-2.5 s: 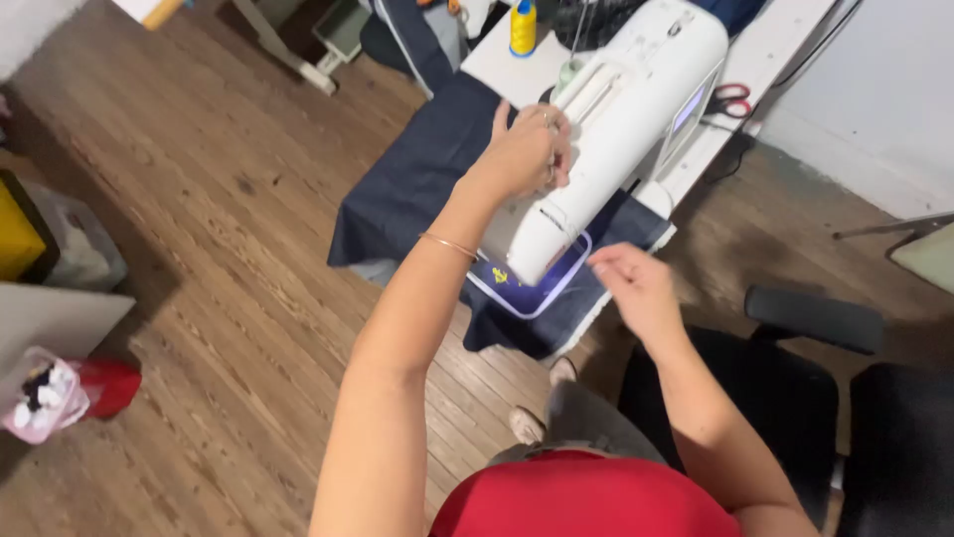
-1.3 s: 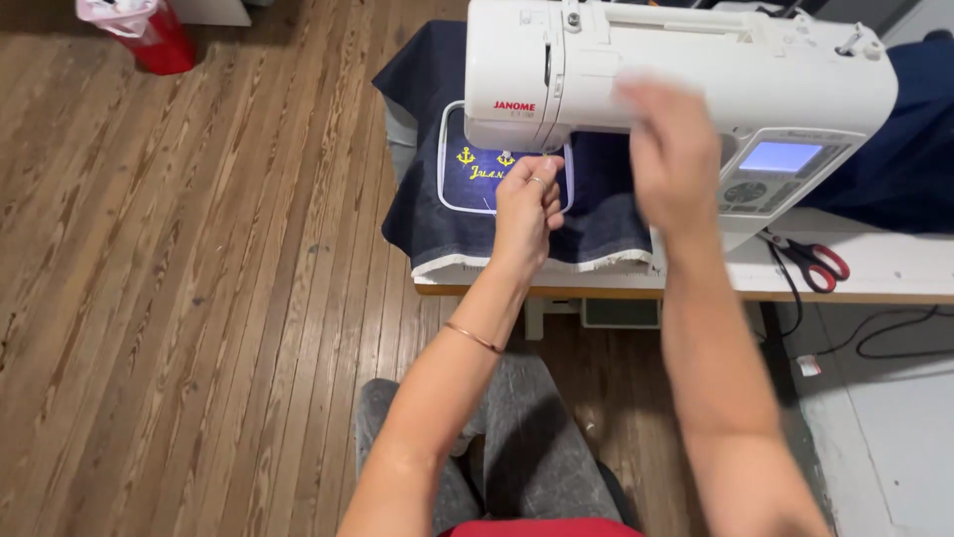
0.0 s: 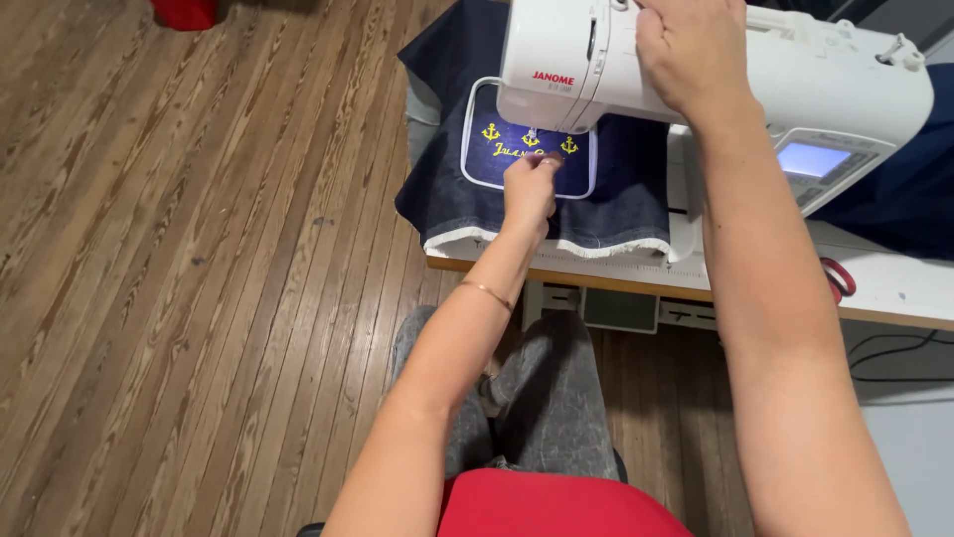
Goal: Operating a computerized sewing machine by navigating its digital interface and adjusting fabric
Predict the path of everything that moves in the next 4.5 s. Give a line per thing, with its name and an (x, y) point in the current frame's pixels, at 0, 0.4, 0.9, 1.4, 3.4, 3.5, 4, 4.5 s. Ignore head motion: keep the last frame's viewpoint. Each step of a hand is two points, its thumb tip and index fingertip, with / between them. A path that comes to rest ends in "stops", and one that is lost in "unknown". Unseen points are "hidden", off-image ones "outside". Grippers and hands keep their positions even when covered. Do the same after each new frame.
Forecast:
thin white thread: (558, 149) (544, 136) (529, 201) (559, 102) hidden hidden (562, 200) (542, 124)
left hand: (555, 162)/(560, 160) (539, 137)/(546, 140) (615, 17)/(608, 28) (549, 106)/(545, 120) unknown
right hand: (653, 16)/(646, 26) (656, 18)/(629, 5) (646, 14)/outside (648, 16)/(630, 4) (576, 176)/(577, 174) (582, 172)/(574, 155) (560, 150)/(557, 145) (556, 144)/(558, 137)

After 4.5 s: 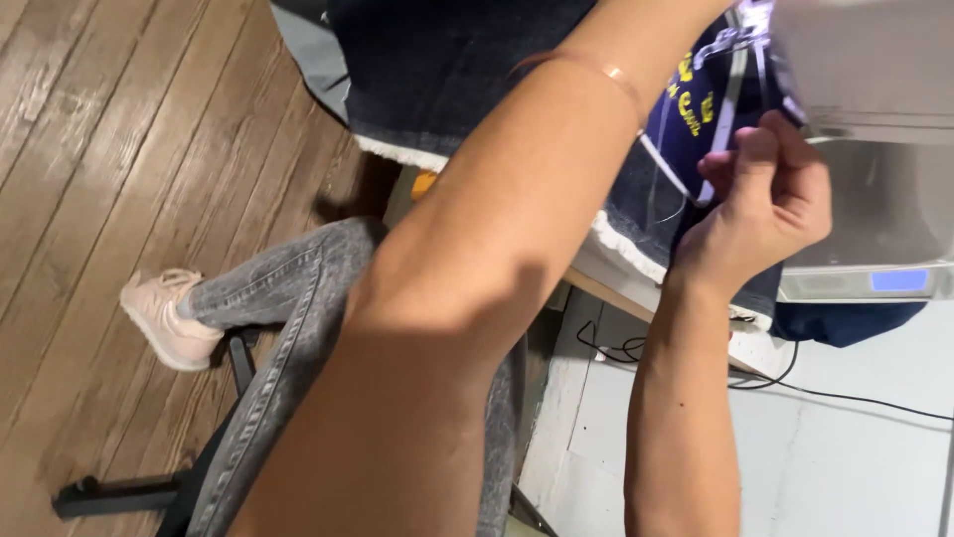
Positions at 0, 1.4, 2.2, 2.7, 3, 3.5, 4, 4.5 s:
thin white thread: (762, 82) (766, 111) (720, 179) (710, 245) (705, 281) (748, 303) (777, 254) (824, 278)
right hand: (764, 134)/(769, 123) (770, 155)/(764, 159) (758, 181)/(767, 182) (708, 252)/(719, 259) (726, 302)/(731, 295) (798, 333)/(808, 327) (870, 363)/(879, 359) (875, 387)/(888, 393)

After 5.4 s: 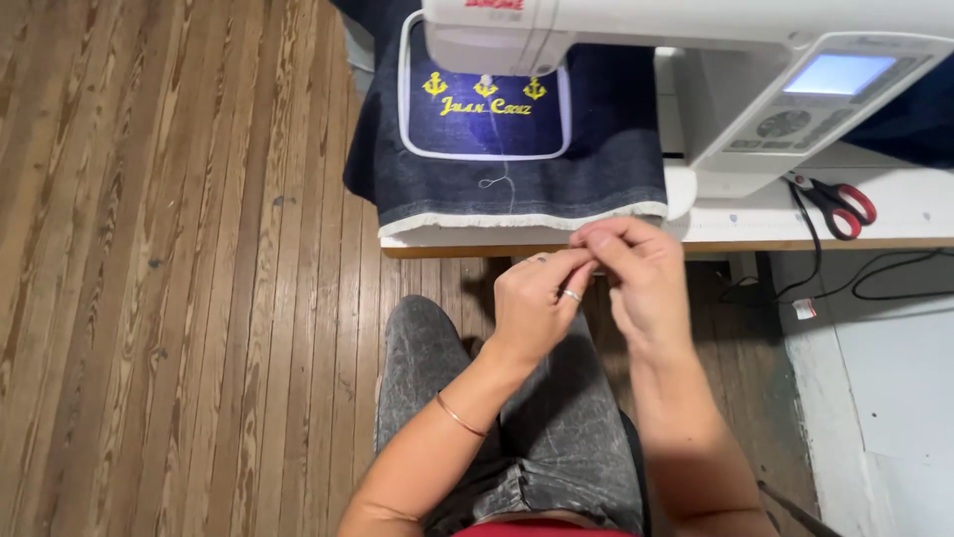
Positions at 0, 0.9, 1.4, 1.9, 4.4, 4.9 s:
thin white thread: (507, 182) (505, 179) (499, 164) (490, 121) (514, 177) (521, 187)
left hand: (589, 264)/(592, 261) (602, 251)/(582, 200) (496, 242)/(501, 240) (530, 187)/(533, 156) unknown
right hand: (596, 229)/(589, 226) (612, 221)/(600, 232) (659, 371)/(633, 391) (569, 150)/(560, 157) (521, 107)/(537, 121) (527, 113)/(544, 127)

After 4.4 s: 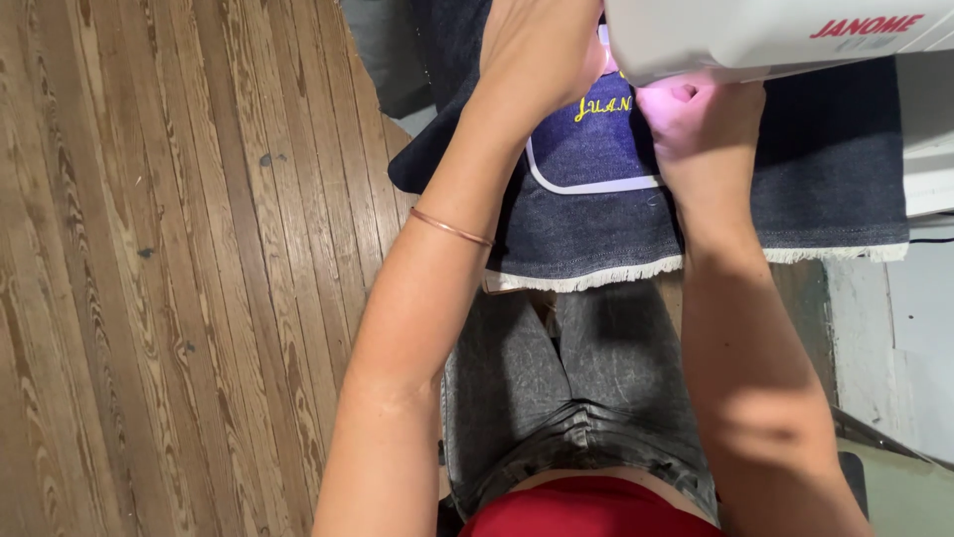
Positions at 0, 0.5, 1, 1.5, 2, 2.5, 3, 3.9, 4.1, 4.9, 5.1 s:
thin white thread: (650, 186) (652, 194) (647, 171) (641, 149) (637, 149) (637, 105) (416, 54) hidden hidden hidden hidden
hooped dark denim fabric with yellow embroidery: (634, 134) (634, 134) (634, 134) (634, 134) (634, 134) (634, 134) (634, 134) (634, 134) (634, 134) (700, 111) (682, 92)
right hand: (655, 82)/(695, 112) (657, 86)/(696, 114) (638, 54)/(673, 76) (631, 101)/(656, 83) (635, 104)/(650, 101) (653, 143)/(648, 134) (651, 128)/(649, 86) (625, 418)/(616, 422) (658, 418)/(663, 420) outside outside

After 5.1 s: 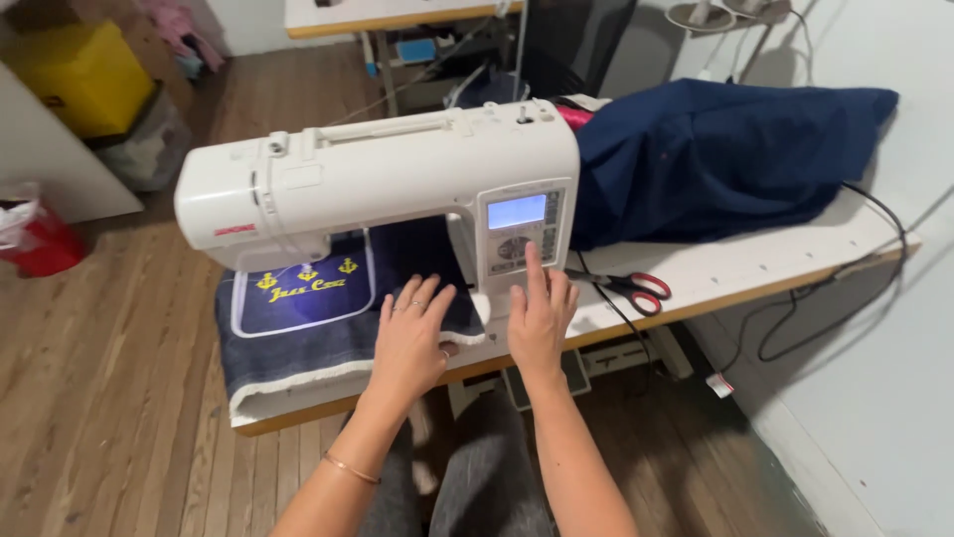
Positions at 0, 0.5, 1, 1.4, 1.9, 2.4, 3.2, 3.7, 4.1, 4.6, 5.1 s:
hooped dark denim fabric with yellow embroidery: (340, 291) (339, 300) (337, 293) (327, 292) (355, 306) (344, 305) stops
left hand: (453, 353)/(452, 290) (450, 352)/(451, 303) (469, 364)/(460, 322) (358, 311)/(362, 302) (154, 159)/(232, 162) (122, 193)/(127, 170) (508, 443)/(519, 427) (487, 405)/(494, 382) (473, 423)/(454, 365) (483, 444)/(464, 365) (498, 437)/(470, 389)
right hand: (520, 284)/(528, 247) (520, 284)/(536, 244) (508, 288)/(523, 242) (513, 290)/(522, 244) (558, 280)/(563, 250) (538, 293)/(544, 259) (534, 284)/(544, 235) (532, 296)/(554, 248) (524, 279)/(576, 233) (512, 284)/(547, 235) (514, 290)/(539, 243)

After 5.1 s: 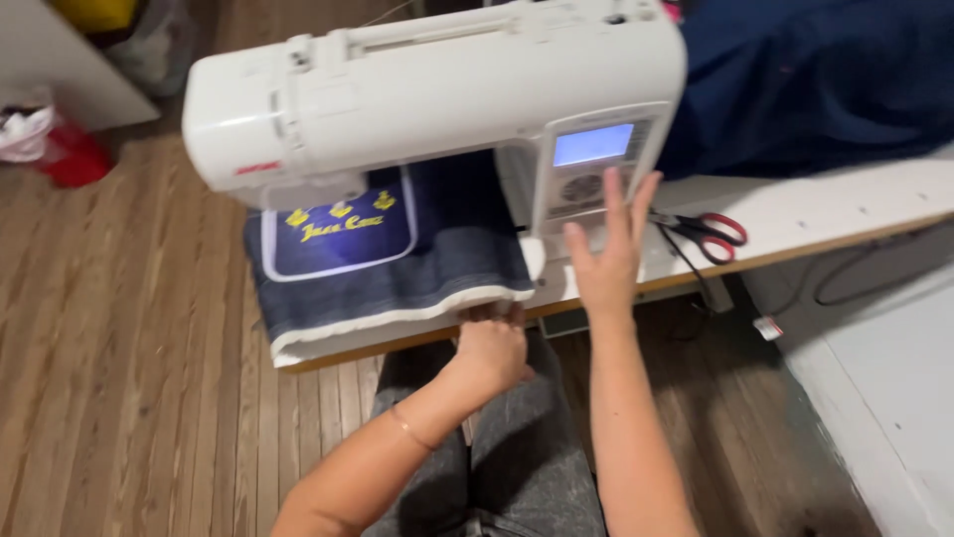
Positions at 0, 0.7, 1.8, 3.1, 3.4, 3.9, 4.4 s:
left hand: (542, 377)/(513, 326) (533, 379)/(511, 310) (538, 376)/(510, 346) (533, 375)/(509, 343) (535, 374)/(508, 329) (534, 376)/(512, 311) (533, 376)/(508, 331)
right hand: (572, 226)/(610, 173) (579, 223)/(626, 174) (570, 207)/(614, 162) (578, 220)/(624, 163) (559, 203)/(609, 154) (584, 217)/(640, 175) (582, 223)/(626, 179)

